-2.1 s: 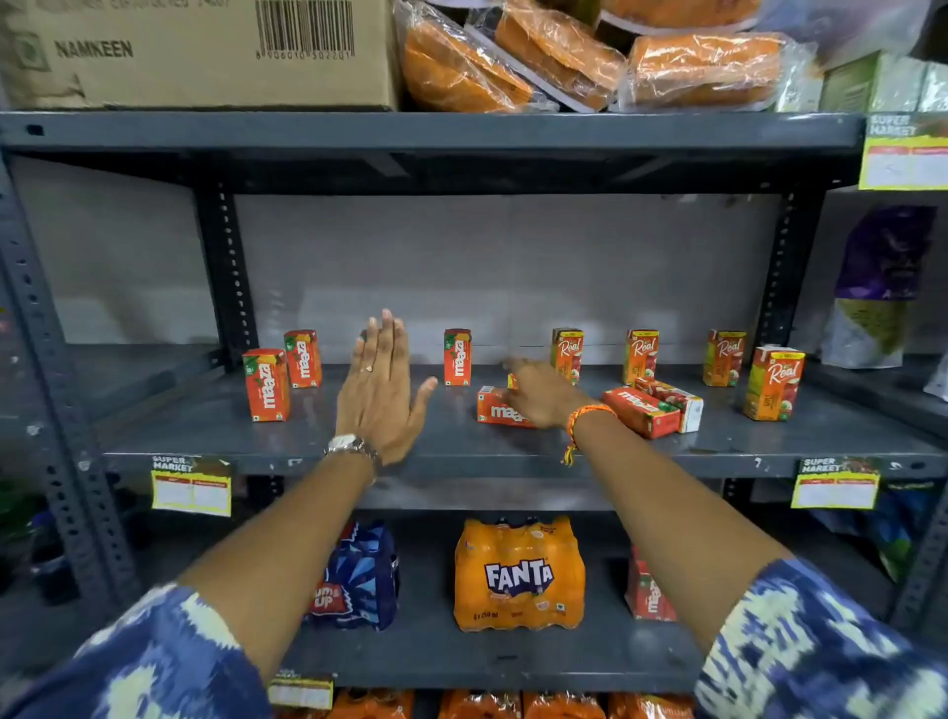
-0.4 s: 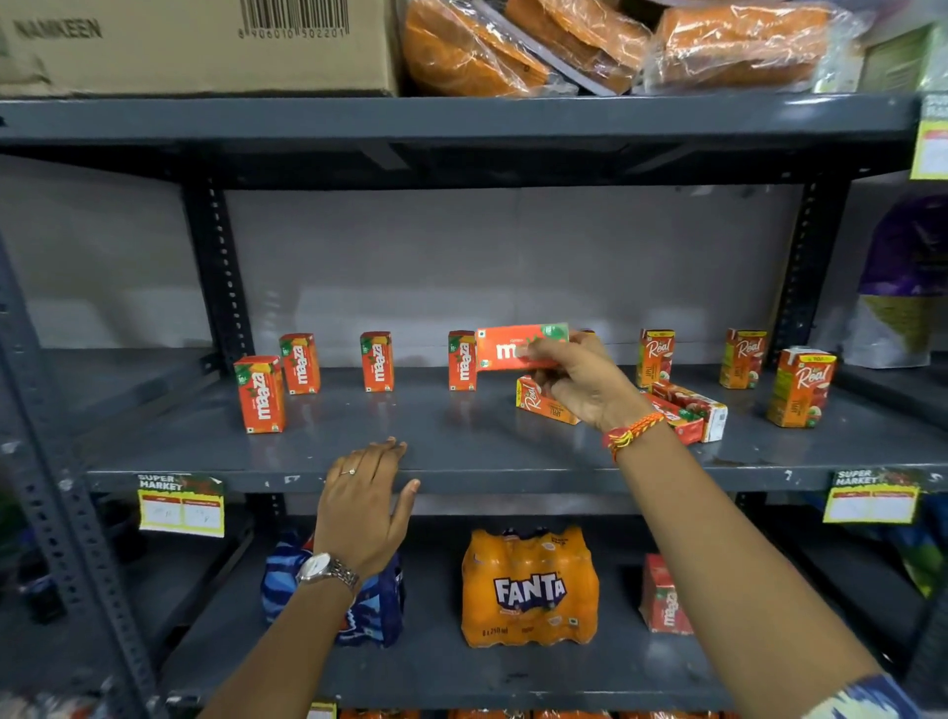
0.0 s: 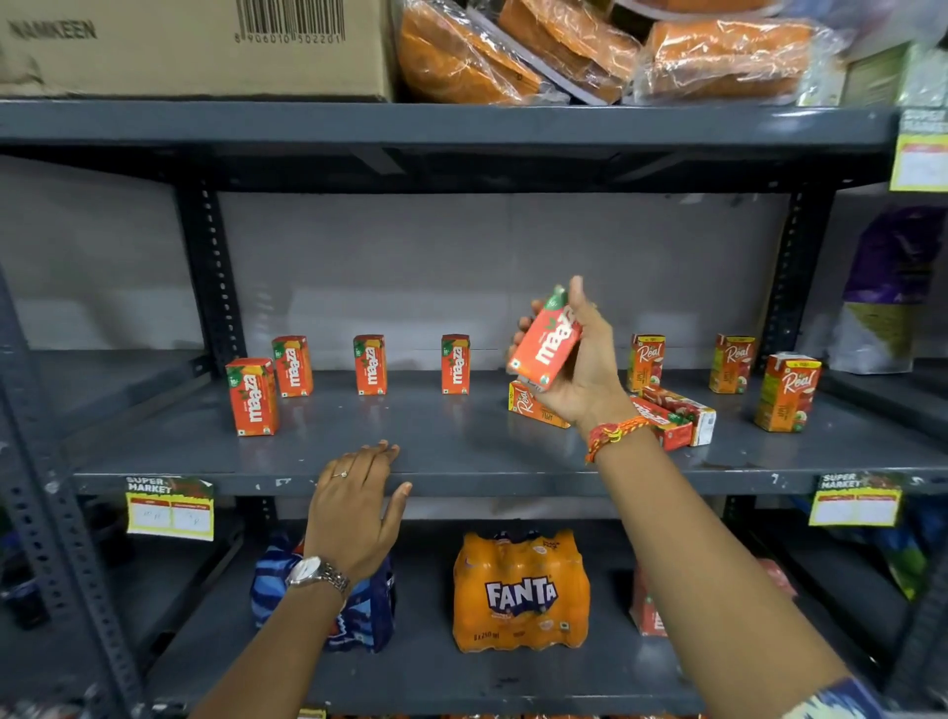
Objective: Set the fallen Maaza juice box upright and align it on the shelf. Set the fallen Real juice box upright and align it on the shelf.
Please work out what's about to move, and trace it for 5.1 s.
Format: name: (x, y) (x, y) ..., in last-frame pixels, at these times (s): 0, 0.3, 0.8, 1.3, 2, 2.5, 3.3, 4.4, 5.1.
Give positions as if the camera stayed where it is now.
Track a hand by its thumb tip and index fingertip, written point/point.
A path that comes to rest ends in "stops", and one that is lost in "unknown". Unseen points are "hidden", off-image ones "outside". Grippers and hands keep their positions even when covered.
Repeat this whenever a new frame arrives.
red Maaza juice box: (494, 361) (480, 368) (459, 379) (436, 397) stops
orange Real juice box: (536, 405) (536, 405) (536, 405) (536, 405) (533, 401) (567, 361) (585, 372) (582, 395) (582, 395)
red Maaza juice box: (662, 422) (662, 422) (662, 422) (662, 422) (662, 422) (662, 422) (662, 422) (658, 421) (676, 409)

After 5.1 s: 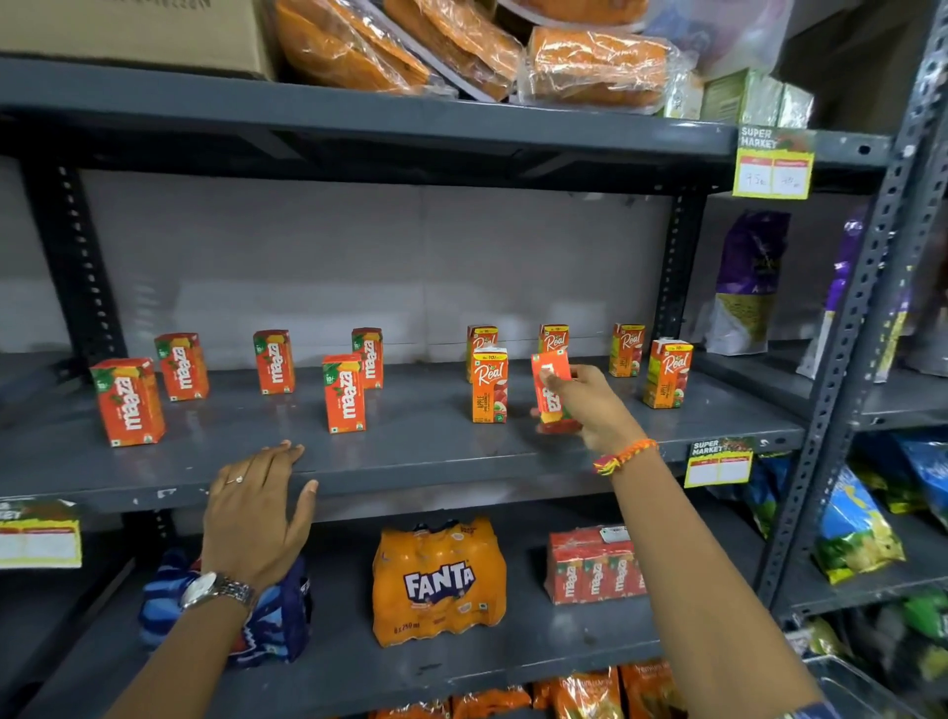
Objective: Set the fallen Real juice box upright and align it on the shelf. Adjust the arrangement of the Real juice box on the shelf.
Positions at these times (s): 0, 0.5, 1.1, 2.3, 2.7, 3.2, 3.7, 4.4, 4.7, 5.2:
red Maaza juice box: (552, 390) (580, 392) (393, 350) (224, 392) (232, 394) (240, 389) (231, 399) stops
orange Real juice box: (560, 426) (560, 426) (560, 426) (560, 426) (560, 426) (560, 426) (560, 426) (560, 426) (577, 390) (591, 377)
left hand: (309, 485)/(294, 463) (311, 485)/(297, 461) (247, 484)/(235, 457) (223, 511)/(203, 463) (222, 507)/(204, 464) (221, 510)/(202, 464) (228, 506)/(202, 467) (463, 479)/(443, 434) (474, 475)/(453, 441) (479, 478)/(457, 447)
right hand: (543, 373)/(551, 374) (609, 361)/(563, 363) (401, 351)/(394, 343) (237, 397)/(263, 364) (238, 417)/(256, 387) (221, 369)/(221, 335) (223, 377)/(231, 333) (573, 373)/(598, 361) (578, 386)/(587, 398) (597, 377)/(580, 378)

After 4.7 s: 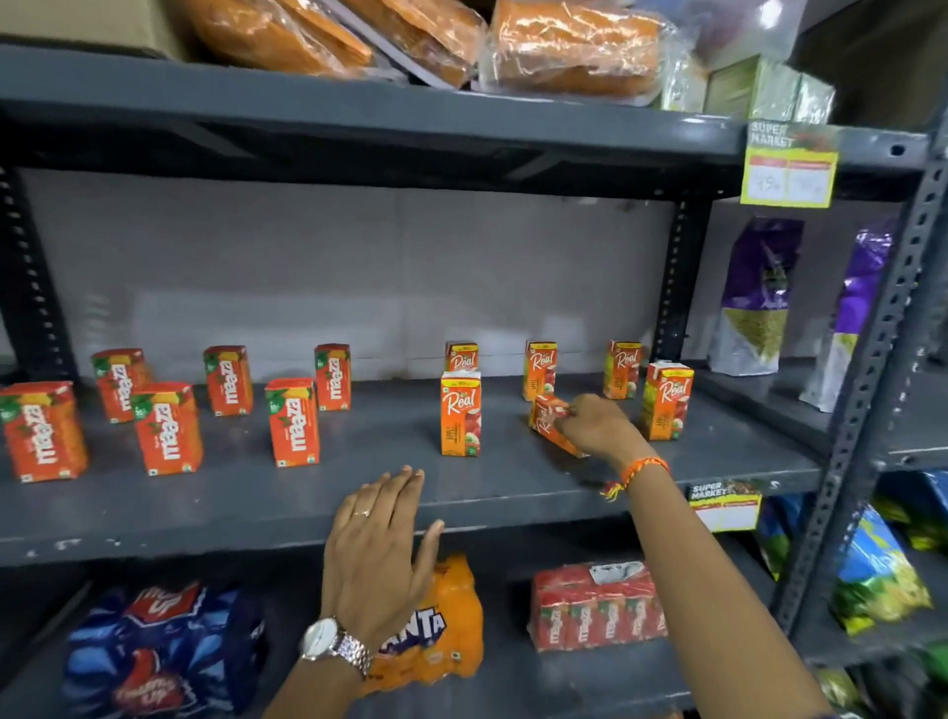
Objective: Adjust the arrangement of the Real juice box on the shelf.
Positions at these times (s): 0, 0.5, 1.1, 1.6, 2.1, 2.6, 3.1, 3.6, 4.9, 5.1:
orange Real juice box: (558, 424) (571, 412) stops
right hand: (560, 418)/(571, 431) (580, 412)/(562, 411) (581, 404)/(571, 399) (574, 408)/(566, 401) (573, 404)/(565, 402) (644, 405)/(693, 386) (644, 418)/(680, 403) (543, 427)/(593, 397) (483, 423)/(485, 399) (484, 425)/(486, 399)

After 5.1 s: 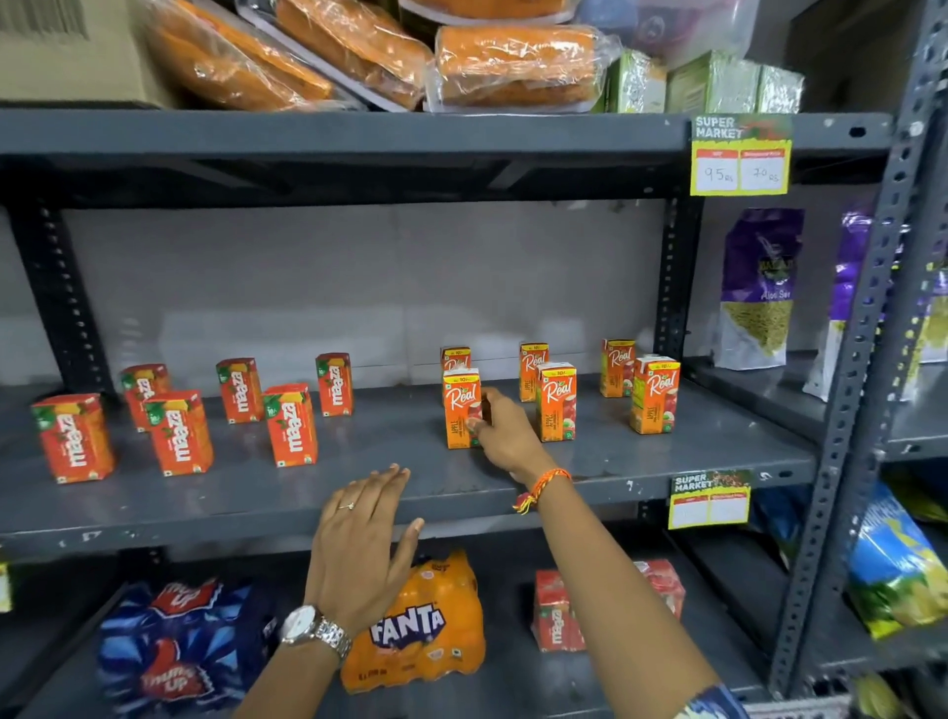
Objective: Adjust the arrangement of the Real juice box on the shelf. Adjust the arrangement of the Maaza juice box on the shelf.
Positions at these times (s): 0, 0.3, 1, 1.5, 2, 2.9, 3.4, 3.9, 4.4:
red Maaza juice box: (290, 426) (290, 426) (290, 426) (308, 424) stops
red Maaza juice box: (179, 433) (179, 433) (179, 433) (179, 433) (179, 433) (189, 431) (202, 432) stops
left hand: (416, 521)/(402, 479) (417, 523)/(402, 480) (308, 457)/(270, 422) (316, 439)/(313, 426) (315, 442)/(310, 430) (187, 458)/(189, 431) (197, 457)/(201, 430) (134, 451)/(95, 424) (110, 466)/(38, 456)
right hand: (467, 421)/(472, 397) (464, 428)/(486, 393) (451, 511)/(464, 474) (449, 499)/(462, 482) (450, 511)/(463, 484) (449, 508)/(468, 479) stops

